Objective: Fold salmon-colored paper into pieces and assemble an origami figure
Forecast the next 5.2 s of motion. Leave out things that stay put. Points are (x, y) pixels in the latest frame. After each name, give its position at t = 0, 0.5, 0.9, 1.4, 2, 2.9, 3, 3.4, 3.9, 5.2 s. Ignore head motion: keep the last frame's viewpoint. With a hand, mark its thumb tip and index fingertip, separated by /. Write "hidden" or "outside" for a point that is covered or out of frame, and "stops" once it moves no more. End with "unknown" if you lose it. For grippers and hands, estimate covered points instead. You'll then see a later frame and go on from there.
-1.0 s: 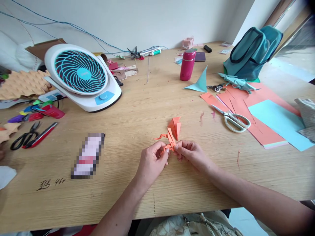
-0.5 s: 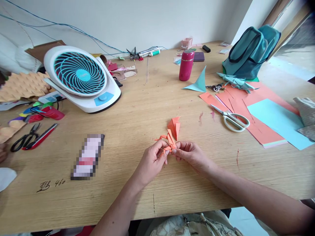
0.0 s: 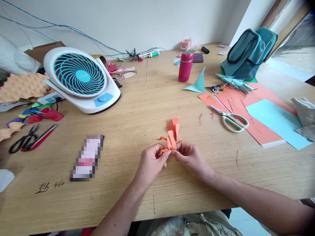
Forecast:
left hand: (171, 151)/(169, 156) (170, 151)/(170, 156) (172, 148)/(170, 155) (174, 149)/(169, 152) (173, 149)/(172, 153) (172, 150)/(174, 153) (170, 150)/(172, 152) (169, 150)/(171, 154) (170, 156)/(169, 142) (171, 147)/(168, 152)
right hand: (169, 152)/(173, 154) (168, 153)/(173, 155) (171, 147)/(175, 153) (170, 151)/(174, 155) (172, 148)/(177, 152) (172, 151)/(177, 154) (172, 151)/(175, 154) (171, 151)/(174, 154) (176, 145)/(179, 150) (178, 149)/(179, 154)

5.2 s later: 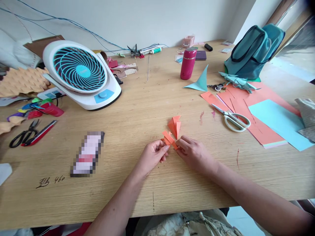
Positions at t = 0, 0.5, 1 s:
left hand: (172, 145)/(168, 150) (166, 148)/(165, 153) (163, 147)/(170, 136)
right hand: (178, 147)/(179, 152) (178, 150)/(174, 148) (175, 148)/(172, 148)

